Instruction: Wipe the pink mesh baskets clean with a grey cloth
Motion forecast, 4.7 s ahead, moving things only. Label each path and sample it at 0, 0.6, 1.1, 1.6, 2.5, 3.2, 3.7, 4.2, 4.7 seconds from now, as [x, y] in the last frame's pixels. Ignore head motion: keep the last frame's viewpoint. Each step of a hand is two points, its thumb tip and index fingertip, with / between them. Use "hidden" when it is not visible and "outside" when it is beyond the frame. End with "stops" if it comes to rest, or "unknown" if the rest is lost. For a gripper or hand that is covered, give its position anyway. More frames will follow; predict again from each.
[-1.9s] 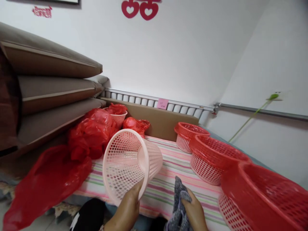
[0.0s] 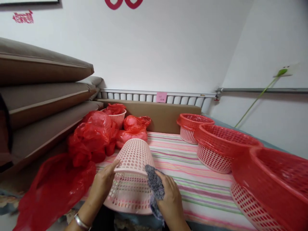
pink mesh basket: [132, 176] [130, 181] [131, 173] [150, 164] [148, 164] [135, 169] [150, 160] [139, 165] [148, 161]
grey cloth: [155, 187] [145, 171] [155, 176] [170, 162] [169, 166] [158, 184] [169, 167] [161, 178] [165, 168]
left hand: [114, 170]/[119, 161] [130, 164]/[139, 155] [122, 165]/[126, 156] [141, 159]/[142, 147] [131, 160]/[134, 151] [122, 161]/[125, 153] [136, 158]/[136, 148] [139, 153]/[138, 148] [135, 155]/[138, 148]
right hand: [162, 191]/[155, 173] [154, 174]/[145, 162] [159, 176]/[156, 165] [172, 163]/[171, 153] [169, 168]/[170, 158] [160, 181]/[160, 174] [171, 170]/[171, 163] [161, 170]/[161, 164] [167, 170]/[167, 166]

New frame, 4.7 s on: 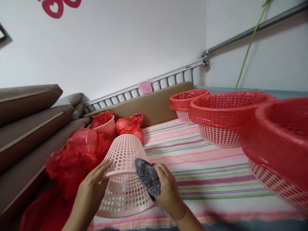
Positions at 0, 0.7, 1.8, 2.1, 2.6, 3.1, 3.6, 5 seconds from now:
pink mesh basket: [125, 176] [116, 188] [121, 177] [123, 181] [114, 187] [124, 186] [115, 190] [120, 177]
grey cloth: [148, 178] [151, 181] [153, 173] [146, 174] [148, 195] [148, 175] [149, 194] [151, 176]
left hand: [110, 174]/[113, 162] [97, 172]/[96, 164] [102, 171]/[102, 163] [113, 171]/[115, 162] [96, 175]/[97, 168] [114, 172]/[119, 164] [96, 183]/[99, 172] [112, 174]/[116, 163]
right hand: [152, 178]/[150, 174] [151, 177]/[149, 169] [154, 173]/[151, 166] [151, 176]/[147, 167] [149, 186]/[147, 177] [152, 178]/[149, 172] [152, 194]/[150, 188] [152, 178]/[150, 171]

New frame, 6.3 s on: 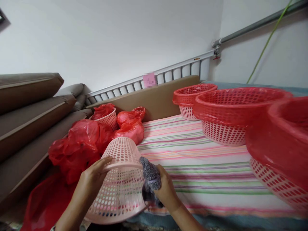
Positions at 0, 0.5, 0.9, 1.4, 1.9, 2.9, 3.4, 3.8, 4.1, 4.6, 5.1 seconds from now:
pink mesh basket: [119, 181] [123, 176] [121, 178] [114, 185] [113, 179] [121, 171] [116, 175] [115, 178] [114, 181] [109, 175] [105, 172]
grey cloth: [151, 180] [149, 171] [154, 183] [149, 196] [177, 179] [125, 179] [120, 177] [146, 180] [136, 188] [117, 172] [128, 184]
left hand: [110, 168]/[111, 159] [111, 171]/[112, 161] [107, 169]/[109, 159] [90, 182]/[91, 171] [93, 193]/[98, 196] [109, 199]/[113, 197] [128, 192]/[121, 173] [148, 196]/[149, 177] [132, 202]/[136, 189] [113, 177]/[117, 168] [123, 197]/[129, 182]
right hand: [152, 179]/[150, 173] [154, 174]/[152, 168] [155, 181]/[153, 174] [148, 191]/[147, 179] [169, 173]/[169, 166] [148, 189]/[152, 181] [133, 191]/[136, 191] unknown

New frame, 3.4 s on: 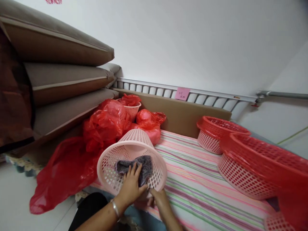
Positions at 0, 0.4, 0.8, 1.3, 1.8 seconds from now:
pink mesh basket: [132, 165] [139, 169] [147, 173] [141, 165] [135, 160]
grey cloth: [138, 169] [161, 185] [150, 187] [132, 163] [142, 179]
left hand: [145, 187]/[140, 166] [162, 200]/[166, 183] [145, 197]/[151, 188] [128, 165]/[133, 159] [135, 189]/[145, 178]

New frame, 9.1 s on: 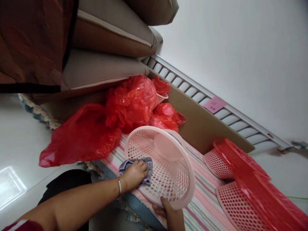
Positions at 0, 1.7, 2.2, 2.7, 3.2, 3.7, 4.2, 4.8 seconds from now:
pink mesh basket: [160, 166] hidden [164, 171] [161, 168] [163, 171] [160, 168] [161, 169] [162, 171]
grey cloth: [140, 169] [147, 186] [142, 173] [144, 178] [140, 170] [141, 173] stops
left hand: [146, 176]/[149, 173] [151, 193]/[155, 190] [148, 178]/[148, 177] [149, 183]/[153, 180] [146, 176]/[149, 173] [147, 179]/[149, 177] [147, 179]/[147, 178] [148, 181]/[149, 179]

